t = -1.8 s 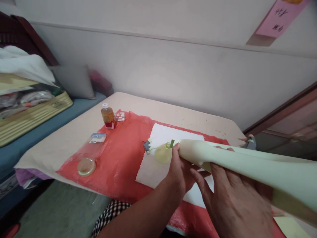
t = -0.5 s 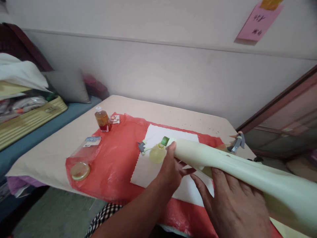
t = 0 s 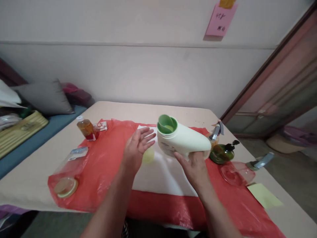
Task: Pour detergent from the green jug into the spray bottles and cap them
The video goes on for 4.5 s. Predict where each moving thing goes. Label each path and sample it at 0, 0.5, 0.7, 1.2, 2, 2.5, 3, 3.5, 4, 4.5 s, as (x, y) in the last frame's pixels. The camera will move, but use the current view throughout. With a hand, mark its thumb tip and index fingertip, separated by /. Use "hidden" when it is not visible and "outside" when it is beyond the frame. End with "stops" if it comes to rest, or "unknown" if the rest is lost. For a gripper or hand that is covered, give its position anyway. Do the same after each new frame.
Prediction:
pale green detergent jug: (183, 140) (182, 135) stops
ribbed clear yellow-green spray bottle: (148, 155) (148, 155) (148, 155) (148, 155) (148, 155) (147, 154) (147, 154) (147, 154) (154, 150) (154, 159)
grey and pale green trigger spray head with tube: (133, 150) (133, 150) (133, 150) (134, 147) (125, 136) (108, 130) (126, 132) (144, 136) (134, 129) (135, 129)
left hand: (138, 128)/(148, 129) (131, 133)/(131, 134) (134, 141)/(133, 138) (136, 153)/(138, 150) (130, 133)/(127, 131) (114, 127)/(104, 123) (130, 133)/(123, 122) (148, 139)/(146, 136) (138, 132)/(137, 130) (139, 133)/(138, 131)
right hand: (175, 152)/(189, 138) (178, 138)/(186, 135) (175, 141)/(186, 134) (163, 156)/(166, 143) (148, 164)/(154, 146) (146, 163)/(153, 146) (146, 164)/(153, 146) (145, 161)/(149, 147) (152, 158)/(161, 144) (164, 147)/(153, 155)

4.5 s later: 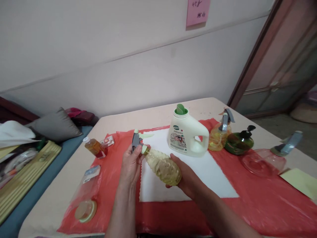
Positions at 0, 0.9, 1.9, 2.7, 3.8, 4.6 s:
ribbed clear yellow-green spray bottle: (164, 167) (162, 166) (160, 169) (163, 164) (156, 164) (160, 160)
grey and pale green trigger spray head with tube: (137, 140) (131, 140) (131, 144) (142, 136) (129, 138) (139, 137)
left hand: (141, 144)/(141, 142) (136, 145)/(135, 143) (141, 144)/(138, 146) (142, 140)/(149, 139) (134, 142)/(141, 143) (154, 147)/(149, 146)
right hand: (170, 153)/(161, 163) (167, 170)/(168, 156) (166, 159)/(154, 164) (170, 157)/(157, 163) (167, 160)/(154, 165) (158, 173)/(166, 156)

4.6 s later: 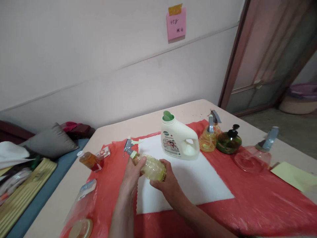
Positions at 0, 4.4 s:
ribbed clear yellow-green spray bottle: (152, 168) (223, 171)
grey and pale green trigger spray head with tube: (130, 147) (241, 157)
left hand: (145, 155)/(142, 154) outside
right hand: (151, 181)/(158, 162) outside

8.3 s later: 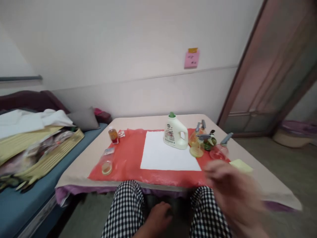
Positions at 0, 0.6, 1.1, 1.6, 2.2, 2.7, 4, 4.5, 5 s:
pale green detergent jug: (175, 133) (178, 129) (170, 129) (165, 132) (159, 135) stops
ribbed clear yellow-green spray bottle: (196, 149) (196, 149) (196, 149) (196, 149) (199, 151) (187, 151) (160, 217) hidden hidden
grey and pale green trigger spray head with tube: (204, 138) (204, 138) (204, 138) (204, 138) (203, 138) (180, 132) (146, 193) (144, 188) (118, 152)
left hand: (170, 219)/(173, 211) (191, 135)/(186, 134) (179, 129)/(178, 129) unknown
right hand: (205, 171)/(196, 169) (177, 167)/(179, 174) (174, 168)/(177, 174) (174, 170)/(177, 175) (176, 170)/(177, 173) unknown

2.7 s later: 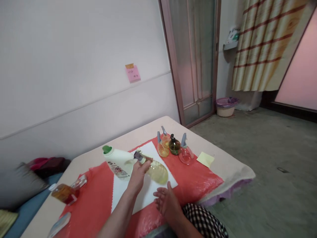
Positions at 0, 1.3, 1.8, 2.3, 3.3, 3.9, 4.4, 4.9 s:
ribbed clear yellow-green spray bottle: (157, 171) outside hidden hidden (127, 141) (116, 137) (113, 136) (110, 137)
grey and pale green trigger spray head with tube: (139, 157) outside outside outside (84, 185) stops
left hand: (151, 161)/(152, 159) outside outside outside (91, 183)/(91, 188) (86, 184)/(89, 188) stops

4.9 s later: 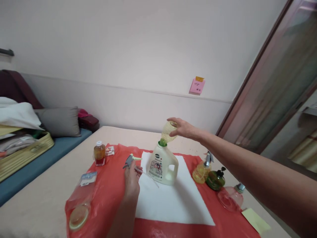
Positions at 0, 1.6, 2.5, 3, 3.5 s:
ribbed clear yellow-green spray bottle: (169, 132) (179, 180) (175, 177) (171, 187) (166, 185)
grey and pale green trigger spray head with tube: (130, 161) (130, 155) (154, 158) (157, 159) (151, 159)
left hand: (136, 159)/(135, 164) (133, 155)/(135, 159) (157, 162)/(162, 163) (161, 165)/(161, 164) (156, 165)/(155, 164)
right hand: (170, 135)/(166, 120) (189, 182)/(186, 173) (180, 186)/(185, 175) (180, 179)/(172, 192) (178, 181)/(166, 189)

